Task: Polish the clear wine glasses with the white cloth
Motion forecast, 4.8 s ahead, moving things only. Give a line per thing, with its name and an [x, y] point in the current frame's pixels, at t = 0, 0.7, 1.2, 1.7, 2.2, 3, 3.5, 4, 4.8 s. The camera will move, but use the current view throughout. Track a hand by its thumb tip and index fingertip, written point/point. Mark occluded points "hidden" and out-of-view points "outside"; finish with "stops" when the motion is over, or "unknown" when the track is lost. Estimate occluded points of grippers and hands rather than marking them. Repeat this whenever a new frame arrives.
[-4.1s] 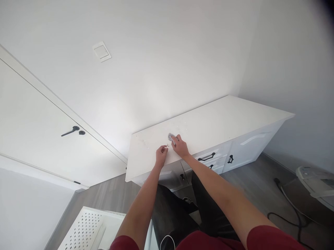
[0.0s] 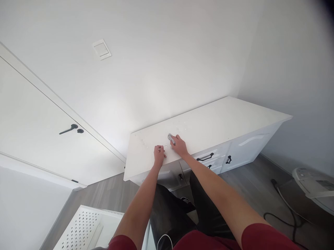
white cloth: [171, 138] [170, 138] [172, 137] [170, 138] [167, 144] [165, 142] [167, 141] [170, 157] [174, 157]
clear wine glass: [168, 142] [169, 142] [169, 142] [169, 143] [167, 146] [164, 145] [164, 144] [164, 151] [157, 153]
left hand: [163, 145]/[163, 148] [167, 146]/[166, 148] [165, 145]/[167, 146] [168, 148]/[167, 146] [167, 147]/[167, 147] [163, 146]/[164, 152] [163, 147]/[166, 148] [168, 146]/[165, 145] [158, 146]/[154, 146]
right hand: [171, 142]/[170, 138] [171, 142]/[170, 138] [173, 141]/[171, 137] [171, 143]/[169, 138] [169, 145]/[168, 142] [167, 138]/[165, 142] [162, 142]/[165, 140] [164, 160]/[167, 161] [169, 154]/[169, 156]

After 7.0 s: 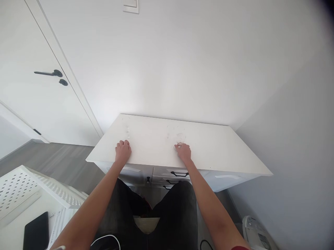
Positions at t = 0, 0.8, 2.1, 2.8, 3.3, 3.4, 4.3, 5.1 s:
white cloth: hidden hidden [150, 141] [150, 137] [144, 137] stops
clear wine glass: [127, 131] [127, 132] [140, 135] [142, 136] [140, 136] [139, 137] [142, 138] [142, 139]
left hand: [129, 146]/[130, 145] [128, 134]/[126, 128] [142, 139]/[139, 131] [143, 140]/[140, 133] [141, 140]/[137, 132] [142, 141]/[138, 133] [142, 139]/[143, 135] [141, 138]/[144, 137]
right hand: [176, 145]/[177, 146] [177, 154]/[180, 149] [151, 137]/[150, 134] [152, 136]/[152, 137] [144, 143]/[141, 139] [144, 145]/[140, 139] [141, 145]/[141, 144] [144, 141]/[144, 140]

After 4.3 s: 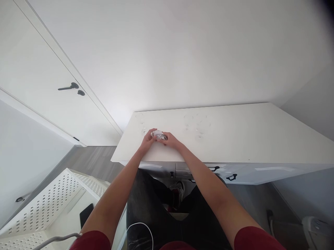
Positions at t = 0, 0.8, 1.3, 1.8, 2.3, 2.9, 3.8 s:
white cloth: [160, 135] [161, 135] [161, 133] [160, 133] [160, 133] [161, 133] [168, 129]
left hand: [157, 135]/[158, 131] [157, 135]/[160, 133] [158, 136]/[158, 129] [158, 136]/[158, 129] [158, 136]/[157, 128] [159, 136]/[158, 130] [159, 136]/[158, 139]
right hand: [158, 141]/[158, 140] [161, 137]/[160, 136] [161, 134]/[159, 132] [159, 135]/[159, 131] [159, 136]/[158, 132] [160, 133]/[159, 130] [166, 129]/[166, 126]

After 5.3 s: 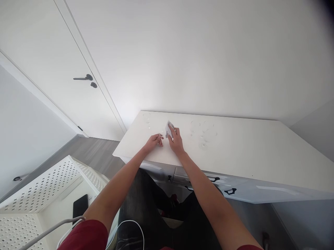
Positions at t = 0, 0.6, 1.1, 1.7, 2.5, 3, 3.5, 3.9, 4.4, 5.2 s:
white cloth: [170, 130] [170, 130] [163, 135] [167, 133] [165, 137] [164, 139] [167, 134] [166, 134] [165, 141] [169, 138]
left hand: [162, 136]/[161, 141] [162, 137]/[163, 139] [163, 137]/[162, 139] [161, 136]/[162, 137] [164, 141]/[165, 144] [160, 133]/[158, 131] [157, 131]/[156, 133] [154, 129]/[153, 131] [155, 131]/[155, 132] [156, 131]/[156, 132]
right hand: [167, 137]/[164, 127] [167, 137]/[165, 128] [165, 139]/[162, 131] [164, 137]/[165, 132] [165, 139]/[165, 133] [165, 140]/[163, 138] [169, 137]/[168, 137] [168, 137]/[167, 136] [165, 140]/[163, 138] [171, 137]/[171, 136]

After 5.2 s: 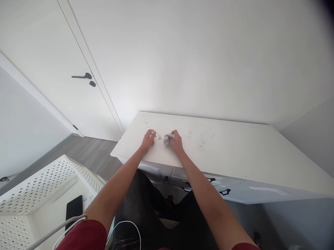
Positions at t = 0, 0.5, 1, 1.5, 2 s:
white cloth: [168, 140] [166, 143] [183, 143] hidden hidden
clear wine glass: [159, 137] [157, 135] [165, 132] [190, 138] [193, 136]
left hand: [155, 132]/[155, 133] [155, 133]/[151, 130] [160, 140]/[159, 135] [160, 141]/[162, 142] [160, 142]/[162, 142]
right hand: [170, 138]/[170, 137] [163, 142]/[163, 135] [170, 138]/[169, 139] [187, 144]/[186, 146] [190, 143]/[190, 145]

